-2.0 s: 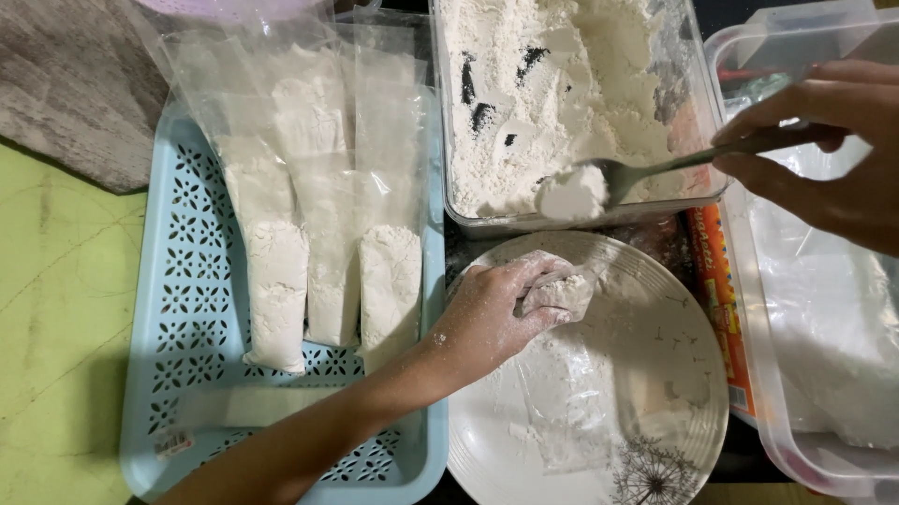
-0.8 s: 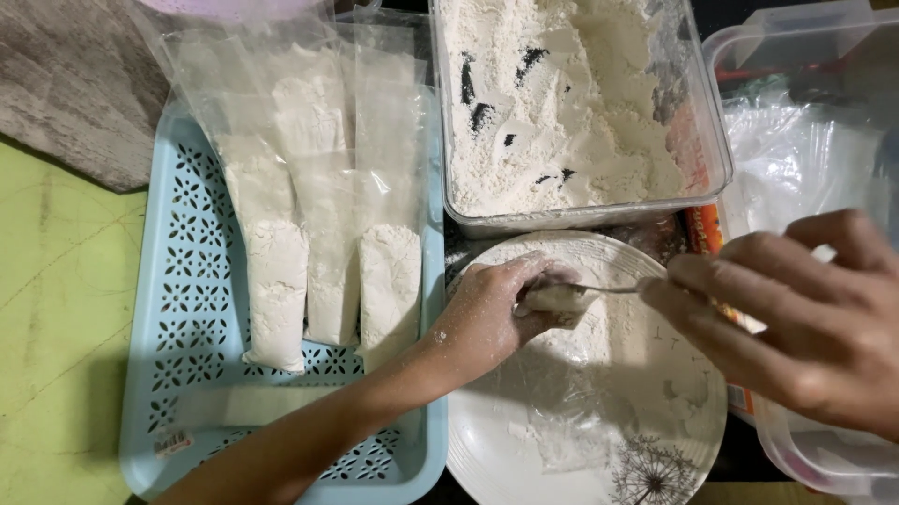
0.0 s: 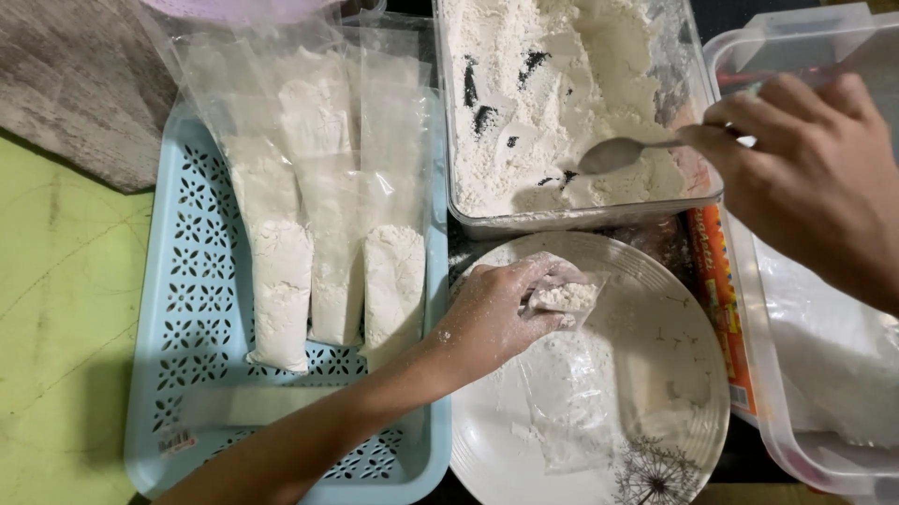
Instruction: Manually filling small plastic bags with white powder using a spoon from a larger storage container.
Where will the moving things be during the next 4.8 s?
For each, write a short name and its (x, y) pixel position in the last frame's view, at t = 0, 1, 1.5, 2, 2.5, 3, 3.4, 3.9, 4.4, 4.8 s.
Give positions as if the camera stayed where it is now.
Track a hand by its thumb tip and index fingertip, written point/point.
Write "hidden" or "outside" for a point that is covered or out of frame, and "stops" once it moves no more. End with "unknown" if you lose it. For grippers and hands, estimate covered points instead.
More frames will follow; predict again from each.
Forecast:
metal spoon: (666, 144) (653, 162) (689, 216) (680, 237) (646, 267) (635, 296) (667, 275) (587, 317) (603, 301) (658, 254)
small clear plastic bag: (565, 362) (563, 362) (564, 362) (564, 363) (564, 364) (566, 364) (565, 365) (565, 366) (591, 354) (572, 326)
left hand: (577, 325)/(577, 282) (560, 319)/(572, 281) (568, 314)/(525, 303) (558, 309)/(526, 301) (585, 323)/(559, 285) (582, 317)/(582, 274) (580, 325)/(564, 281) (572, 312)/(565, 271) (532, 306)/(556, 288) (565, 309)/(567, 297)
right hand: (724, 142)/(691, 122) (686, 159)/(681, 143) (740, 223)/(718, 187) (713, 243)/(702, 213) (678, 267)/(679, 247) (723, 332)/(670, 291) (784, 292)/(741, 275) (629, 301)/(597, 278) (642, 296)/(619, 276) (664, 282)/(648, 230)

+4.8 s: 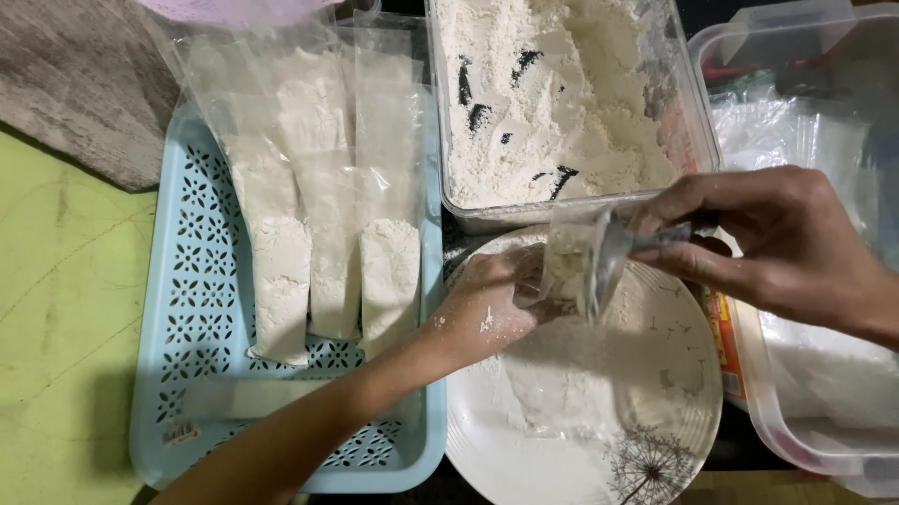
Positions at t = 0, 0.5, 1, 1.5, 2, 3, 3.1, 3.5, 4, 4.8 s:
metal spoon: (643, 241) (655, 220) (861, 169) (864, 169) (804, 111) (591, 232) (593, 232) (597, 218) (598, 259) (602, 260)
small clear plastic bag: (565, 316) (572, 307) (599, 258) (606, 251) (599, 266) (566, 314) (567, 310) (566, 317) (566, 326) (568, 326)
left hand: (558, 300)/(561, 289) (577, 325)/(574, 289) (562, 313)/(563, 299) (570, 297)/(576, 261) (585, 328)/(582, 266) (568, 312)/(559, 308) (571, 319)/(564, 316) (575, 298)/(560, 269) (559, 280)/(566, 285) (552, 300)/(557, 281)
right hand: (650, 268)/(634, 219) (651, 249)/(642, 220) (692, 194)/(693, 189) (691, 210)/(692, 205) (673, 212)/(664, 216) (600, 272)/(588, 253) (601, 272)/(590, 247) (612, 266)/(601, 226) (612, 267)/(596, 250) (622, 272)/(608, 250)

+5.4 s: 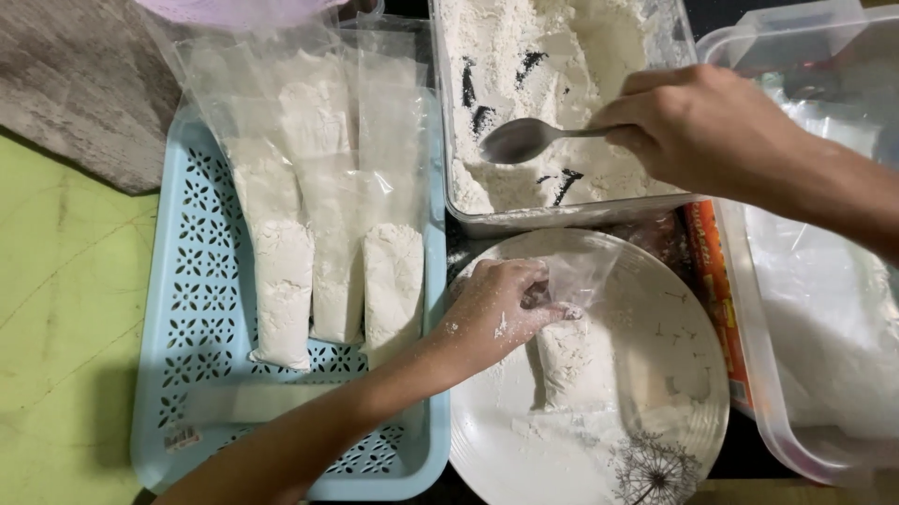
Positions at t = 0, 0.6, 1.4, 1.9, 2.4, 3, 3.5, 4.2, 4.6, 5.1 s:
metal spoon: (579, 133) (591, 185) (698, 168) (729, 177) (755, 184) (656, 225) (608, 108) (594, 173) (636, 143) (703, 188)
left hand: (569, 310)/(569, 292) (570, 289)/(574, 262) (579, 298)/(570, 268) (577, 284)/(566, 257) (582, 287)/(572, 264) (574, 293)/(573, 245) (561, 300)/(558, 289) (570, 297)/(537, 302) (562, 294)/(553, 289) (580, 310)/(572, 267)
right hand: (611, 128)/(599, 127) (632, 178)/(613, 180) (731, 180)/(715, 152) unknown

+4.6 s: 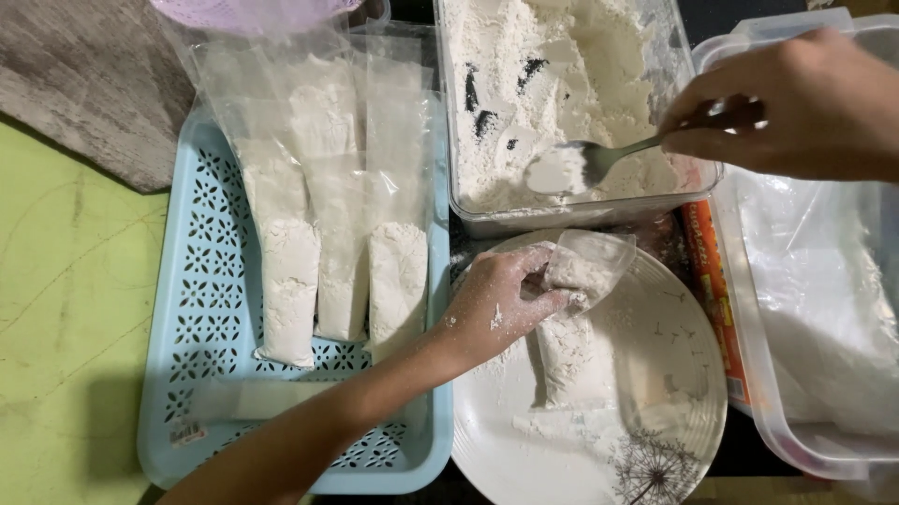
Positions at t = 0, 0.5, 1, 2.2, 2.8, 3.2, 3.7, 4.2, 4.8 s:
metal spoon: (639, 146) (706, 189) (638, 254) (596, 181) (648, 144) (712, 187) (662, 223) (639, 239) (634, 114)
left hand: (567, 294)/(558, 289) (584, 310)/(576, 268) (583, 301)/(582, 291) (563, 305)/(539, 305) (573, 300)/(568, 253) (575, 299)/(534, 297) (588, 306)/(583, 273) (586, 302)/(578, 259) (584, 316)/(544, 306)
right hand: (672, 149)/(666, 132) (725, 187)/(721, 162) (712, 261)/(681, 238) (638, 175)/(606, 174) (679, 152)/(672, 134) (743, 192)/(732, 173) (695, 219)/(689, 211) (673, 233)/(670, 222) (678, 108)/(683, 102)

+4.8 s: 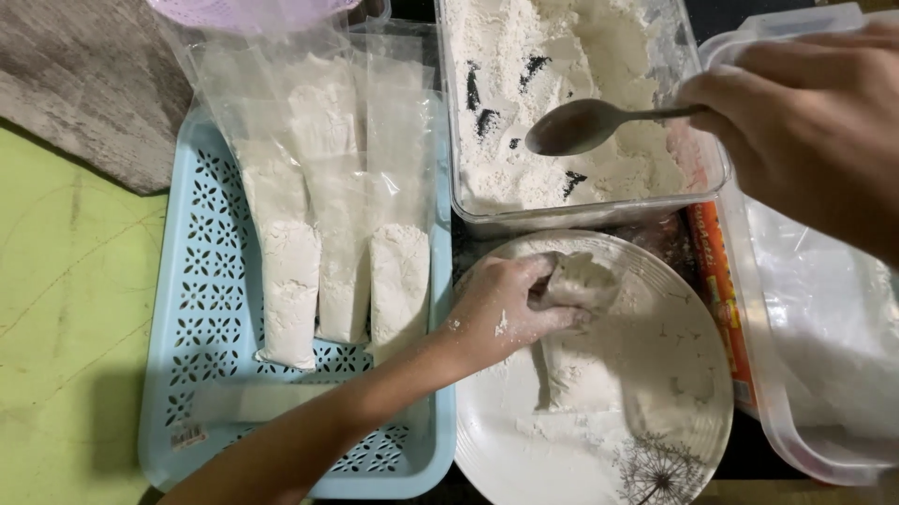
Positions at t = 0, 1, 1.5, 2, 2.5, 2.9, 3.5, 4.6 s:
metal spoon: (639, 115) (610, 176) (689, 172) (656, 219) (636, 229) (660, 230) (592, 251) (713, 226)
small clear plastic bag: (577, 334) (576, 333) (576, 328) (579, 328) (578, 325) (579, 325) (581, 331) (590, 318)
left hand: (587, 319)/(546, 309) (570, 307)/(536, 301) (588, 307)/(541, 302) (588, 306)/(576, 276) (582, 287)/(575, 240) (582, 282)/(555, 270) (565, 292)/(565, 256) (576, 319)/(584, 278)
right hand: (684, 109)/(689, 103) (666, 162)/(640, 167) (715, 174)/(714, 159) (676, 193)/(681, 190) (703, 229)/(680, 211) (767, 242)/(724, 228) (623, 269)/(597, 242) (655, 252)/(644, 230)

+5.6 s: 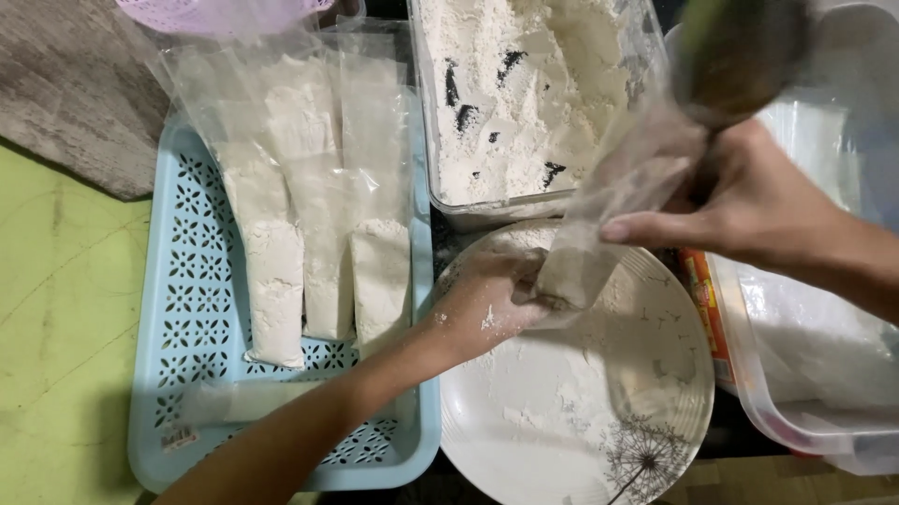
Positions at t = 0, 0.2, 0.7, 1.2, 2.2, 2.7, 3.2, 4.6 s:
metal spoon: (719, 112) (649, 175) (661, 163) (581, 265) (610, 257) (604, 274) (588, 225) (597, 159)
small clear plastic bag: (590, 241) (578, 263) (568, 265) (555, 323) (557, 339) stops
left hand: (577, 304)/(537, 309) (568, 301)/(553, 286) (575, 321)/(567, 291) (549, 285)/(550, 275) (558, 291)/(545, 277) (552, 288)/(555, 289) (553, 293)/(552, 264) (565, 287)/(560, 277)
right hand: (614, 236)/(615, 207) (610, 271)/(632, 268) (602, 257)/(598, 249) (594, 275)/(581, 258) (606, 271)/(590, 255) (605, 260)/(583, 244) (608, 234)/(594, 203) (637, 142)/(606, 150)

